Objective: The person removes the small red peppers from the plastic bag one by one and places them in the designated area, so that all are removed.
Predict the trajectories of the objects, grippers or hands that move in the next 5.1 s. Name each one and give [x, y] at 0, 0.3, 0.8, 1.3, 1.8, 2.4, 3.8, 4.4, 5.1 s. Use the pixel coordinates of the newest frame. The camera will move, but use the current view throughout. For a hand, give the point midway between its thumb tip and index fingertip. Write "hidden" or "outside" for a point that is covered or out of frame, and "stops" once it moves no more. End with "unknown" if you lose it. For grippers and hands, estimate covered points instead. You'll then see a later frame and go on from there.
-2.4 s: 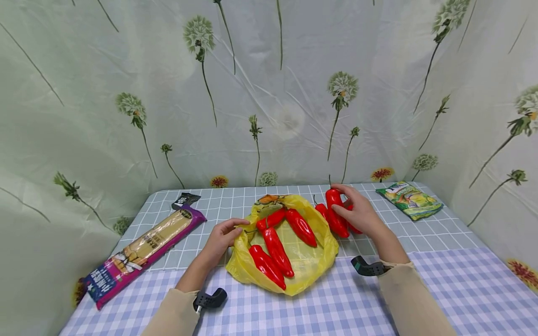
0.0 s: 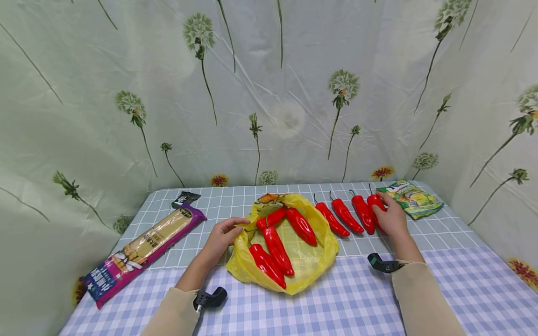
right hand: [376, 199] [377, 201] [378, 201] [382, 195] [367, 187] [347, 189] [311, 202] [305, 207] [295, 218]

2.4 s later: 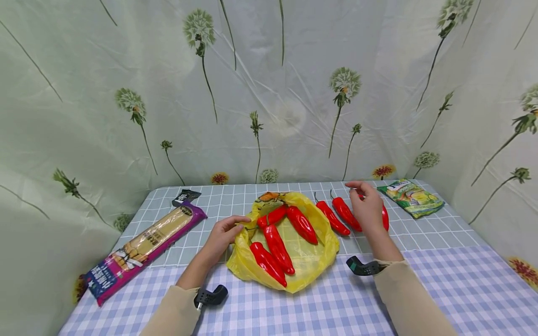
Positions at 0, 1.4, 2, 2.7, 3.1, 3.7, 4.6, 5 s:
red pepper: [302, 225] [302, 225] [302, 225] [302, 225] [301, 226] [301, 231] [298, 242] [296, 242]
right hand: [348, 187] [312, 200] [306, 205] [296, 217] [292, 220] [289, 228] [290, 235] [288, 236]

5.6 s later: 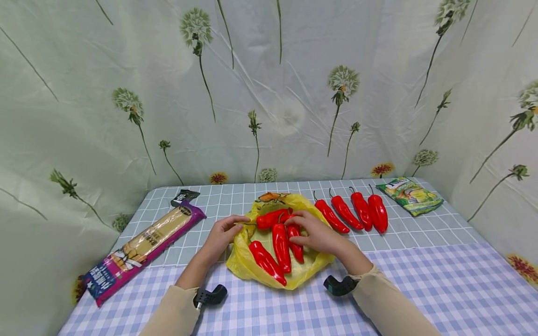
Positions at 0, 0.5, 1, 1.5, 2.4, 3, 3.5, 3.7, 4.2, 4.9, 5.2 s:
red pepper: [296, 243] [295, 243] [298, 239] [304, 227] [338, 221] [350, 241] [351, 250] [352, 252] [355, 256] [355, 258] [354, 250]
right hand: [284, 235] [284, 236] [286, 231] [293, 216] [325, 205] [336, 221] [338, 231] [339, 232] [342, 234] [340, 226] [335, 217]

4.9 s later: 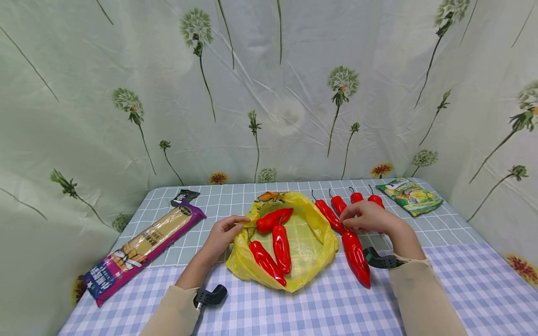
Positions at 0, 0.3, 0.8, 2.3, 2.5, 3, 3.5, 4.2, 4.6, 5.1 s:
right hand: [340, 226] [334, 217] [324, 210] [290, 226] [286, 228] [276, 232] [271, 236] [272, 241] [273, 241] [275, 235]

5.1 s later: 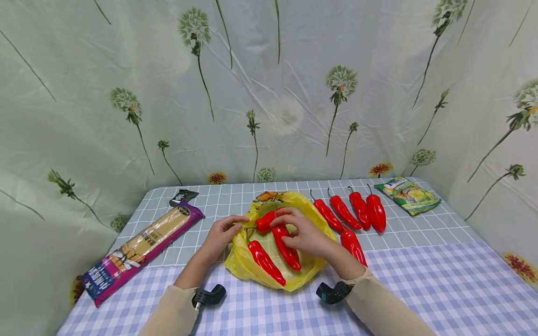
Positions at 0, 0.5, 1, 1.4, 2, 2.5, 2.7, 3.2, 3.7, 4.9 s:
red pepper: [287, 246] [291, 240] [301, 235] [310, 229] [324, 225] [333, 225] [335, 226] [338, 230] stops
right hand: [273, 235] [278, 229] [287, 222] [293, 216] [307, 209] [315, 209] [318, 210] [320, 216] stops

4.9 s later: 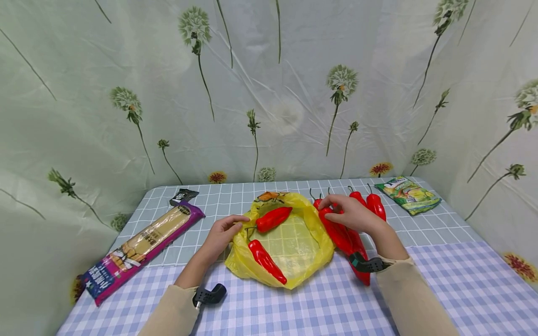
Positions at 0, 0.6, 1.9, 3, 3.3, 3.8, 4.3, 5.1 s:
red pepper: [337, 231] [341, 231] [370, 235] [378, 248] [376, 243] [376, 243] [376, 243] hidden
right hand: [321, 215] [326, 214] [356, 215] [358, 225] [357, 220] [345, 207] [331, 207] [314, 215]

